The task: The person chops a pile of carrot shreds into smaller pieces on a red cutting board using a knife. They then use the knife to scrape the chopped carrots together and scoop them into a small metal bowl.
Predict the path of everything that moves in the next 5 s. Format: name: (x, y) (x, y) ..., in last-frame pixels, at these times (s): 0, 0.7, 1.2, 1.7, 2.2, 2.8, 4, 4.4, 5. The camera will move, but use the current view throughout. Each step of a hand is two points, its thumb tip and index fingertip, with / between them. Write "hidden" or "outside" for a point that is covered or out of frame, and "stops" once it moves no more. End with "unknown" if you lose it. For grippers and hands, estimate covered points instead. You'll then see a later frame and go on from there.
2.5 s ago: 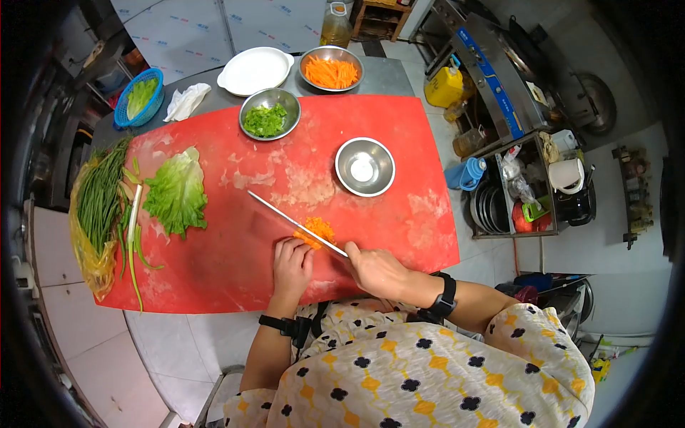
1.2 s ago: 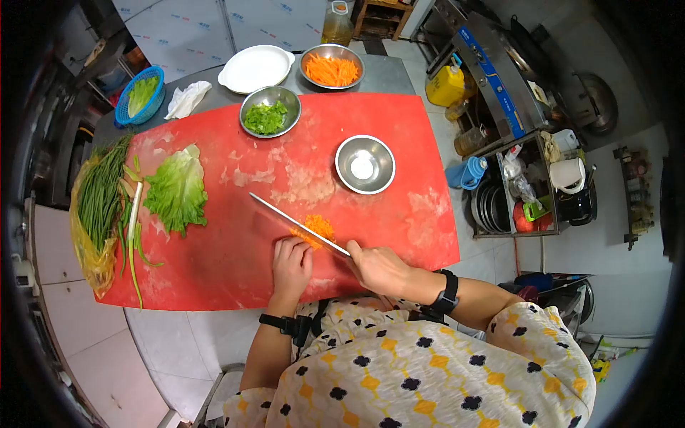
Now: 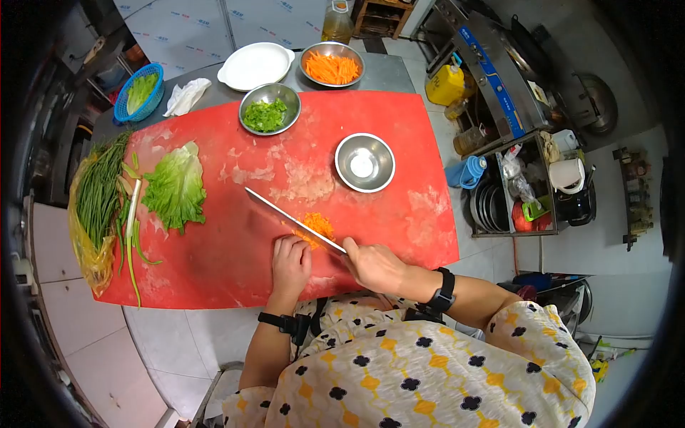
steel cleaver knife: (298, 221) (297, 228) (295, 219) (284, 229) (294, 232) (293, 233) (305, 213) (303, 217) (296, 206)
left hand: (307, 250)/(305, 245) (306, 250)/(305, 245) (305, 251)/(303, 248) (305, 252)/(303, 248) (305, 252)/(304, 249) (305, 254)/(304, 250) (310, 249)/(309, 240) (310, 248)/(305, 240) (323, 252)/(320, 246)
right hand: (348, 259)/(354, 252) (351, 261)/(356, 256) (340, 257)/(350, 251) (342, 260)/(343, 254) (347, 268)/(352, 260) (343, 268)/(351, 261) (347, 250)/(357, 244) (349, 255)/(360, 250) (337, 244)/(344, 236)

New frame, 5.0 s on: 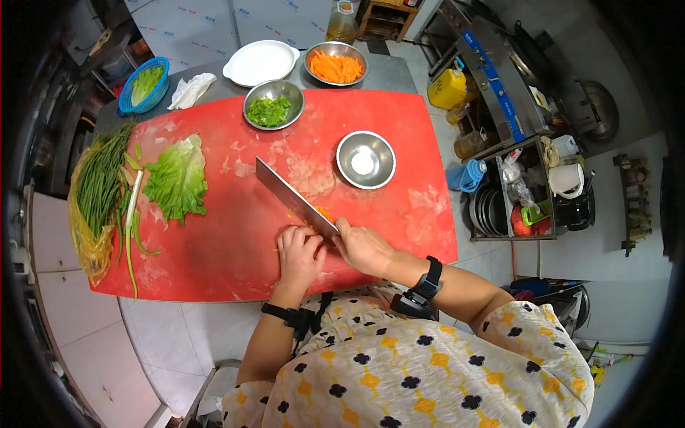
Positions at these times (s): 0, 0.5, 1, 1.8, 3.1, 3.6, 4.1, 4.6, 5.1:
steel cleaver knife: (296, 199) (304, 207) (295, 210) (299, 210) (300, 216) (294, 215) (290, 221) stops
left hand: (322, 247)/(319, 240) (308, 242)/(301, 237) (307, 242)/(305, 236) (302, 241)/(301, 236) (294, 242)/(292, 238) (294, 241)/(293, 238) (299, 245)/(296, 241) stops
right hand: (336, 238)/(344, 231) (347, 247)/(358, 242) (342, 249)/(348, 244) (344, 250)/(351, 244) (343, 255)/(353, 249) stops

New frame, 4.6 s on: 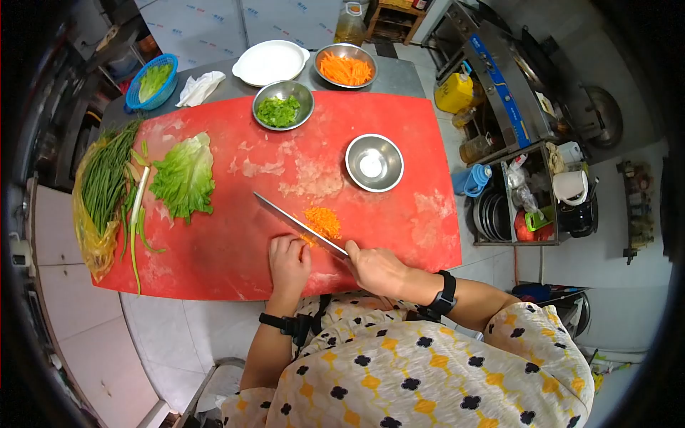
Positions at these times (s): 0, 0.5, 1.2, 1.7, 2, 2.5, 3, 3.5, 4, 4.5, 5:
steel cleaver knife: (302, 225) (302, 225) (297, 228) (298, 226) (290, 227) (289, 230) (315, 213) (308, 215) (301, 213) stops
right hand: (347, 262)/(357, 255) (348, 259)/(357, 254) (342, 263)/(352, 257) (342, 262)/(353, 256) (336, 261)/(345, 255) (336, 265)/(343, 258) (356, 251)/(365, 245) (353, 254)/(362, 249) (348, 254)/(355, 248) stops

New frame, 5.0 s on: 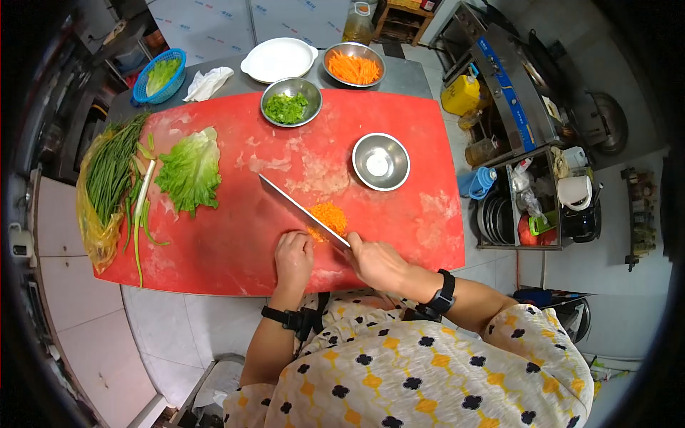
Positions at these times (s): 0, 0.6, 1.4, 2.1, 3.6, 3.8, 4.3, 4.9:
steel cleaver knife: (305, 212) (303, 214) (302, 215) (301, 214) (294, 219) (292, 221) (292, 227) (310, 219)
left hand: (308, 241)/(307, 240) (308, 241)/(307, 241) (306, 243)/(305, 238) (309, 246)/(306, 242) (307, 251)/(306, 248) (306, 251)/(305, 249) (304, 254)/(302, 252) (301, 258)/(300, 254)

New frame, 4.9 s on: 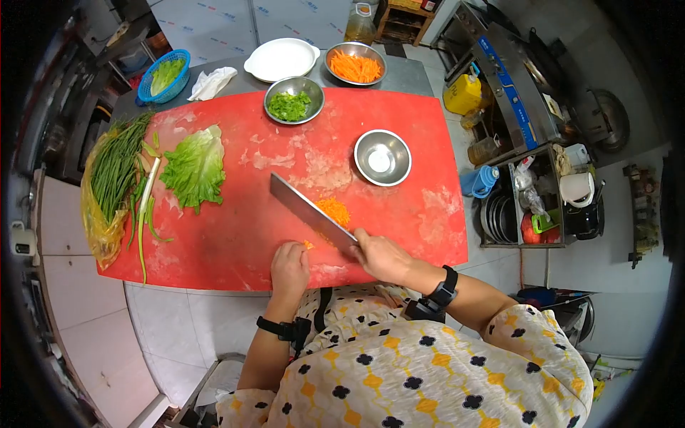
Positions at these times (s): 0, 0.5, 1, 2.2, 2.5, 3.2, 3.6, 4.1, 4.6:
steel cleaver knife: (312, 213) (311, 212) (306, 213) (305, 212) (304, 212) (301, 216) (302, 217) (296, 230) (318, 222)
right hand: (353, 249)/(361, 244) (354, 251)/(364, 245) (349, 252)/(358, 246) (346, 251)/(357, 247) (346, 251)/(356, 245) (343, 255)/(353, 249) (345, 255)/(354, 250) (346, 264)/(352, 258) (362, 259)/(372, 254)

